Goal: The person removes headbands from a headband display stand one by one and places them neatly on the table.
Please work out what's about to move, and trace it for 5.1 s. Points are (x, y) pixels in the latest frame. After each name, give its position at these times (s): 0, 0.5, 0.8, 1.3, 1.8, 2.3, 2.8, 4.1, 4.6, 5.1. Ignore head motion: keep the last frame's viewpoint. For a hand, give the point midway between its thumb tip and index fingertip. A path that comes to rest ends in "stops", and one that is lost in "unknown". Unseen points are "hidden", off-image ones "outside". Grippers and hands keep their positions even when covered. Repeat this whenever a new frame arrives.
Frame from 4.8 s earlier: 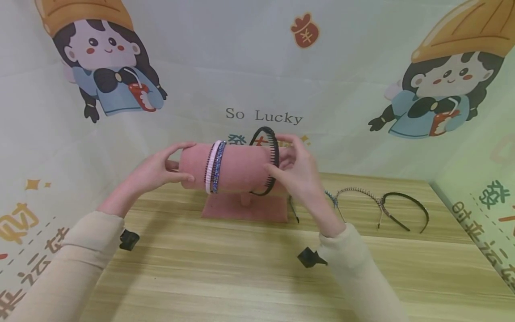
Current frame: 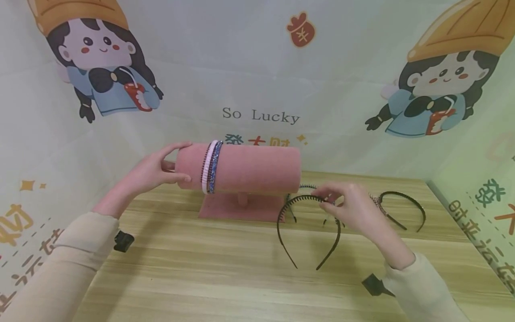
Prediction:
black toothed headband: (309, 227) (313, 238) (314, 243) (314, 250) stops
right hand: (307, 197) (308, 207) (309, 212) (309, 220) (311, 226) stops

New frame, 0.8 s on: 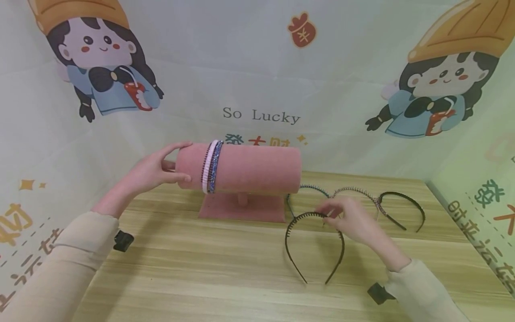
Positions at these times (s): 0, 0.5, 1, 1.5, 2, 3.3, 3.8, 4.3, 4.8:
black toothed headband: (315, 243) (314, 250) (315, 255) (315, 255) (315, 256) (315, 256) (315, 255) (314, 253) (313, 252)
right hand: (309, 212) (309, 220) (311, 226) stops

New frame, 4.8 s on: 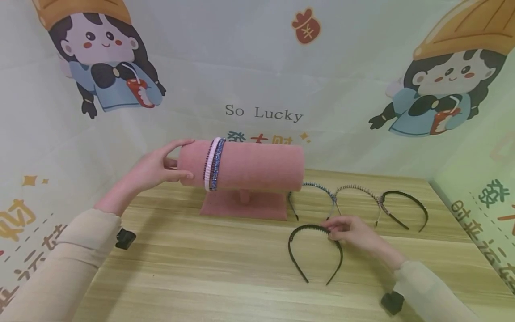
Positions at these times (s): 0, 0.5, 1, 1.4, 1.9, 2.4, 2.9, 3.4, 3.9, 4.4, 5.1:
blue sparkly headband: (216, 164) (216, 164) (216, 164) (216, 164) (216, 164) (216, 164) (216, 164) (216, 164) (216, 164) (217, 164) (231, 164)
right hand: (314, 226) (317, 221) (321, 196) (317, 167) (291, 139) (262, 130) (236, 129) (215, 134) (212, 146) (211, 154) (221, 154)

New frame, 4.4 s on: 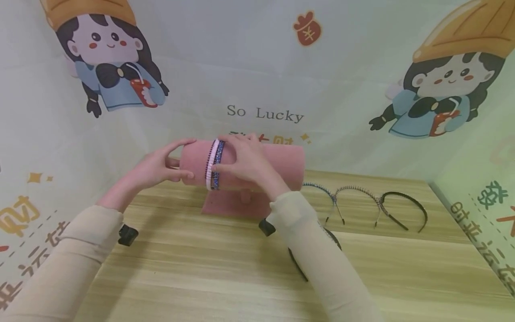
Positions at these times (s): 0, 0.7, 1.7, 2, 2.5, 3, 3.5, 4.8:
blue sparkly headband: (219, 164) (232, 163) (240, 160) (245, 160) (254, 162) (260, 164) (270, 164) (294, 165)
right hand: (213, 153) (222, 153) (230, 148) (237, 152) (247, 157) (253, 159) (265, 161) (299, 160)

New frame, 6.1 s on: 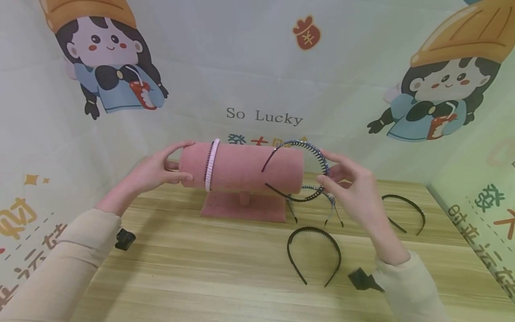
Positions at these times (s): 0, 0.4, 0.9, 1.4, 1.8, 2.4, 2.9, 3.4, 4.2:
blue sparkly headband: (300, 170) (302, 185) (317, 213) (340, 224) (352, 228) (366, 229) (371, 234) (374, 239) (372, 249)
right hand: (308, 164) (314, 171) (321, 182) (332, 188) (341, 193) (351, 194) (355, 200) (356, 206) (355, 217)

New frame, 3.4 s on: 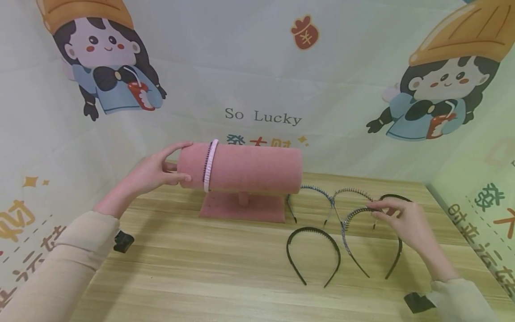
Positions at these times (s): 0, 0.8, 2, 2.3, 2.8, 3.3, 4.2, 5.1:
blue sparkly headband: (373, 239) (371, 249) (369, 258) stops
right hand: (355, 206) (355, 217) (351, 228) (350, 229) (356, 234) stops

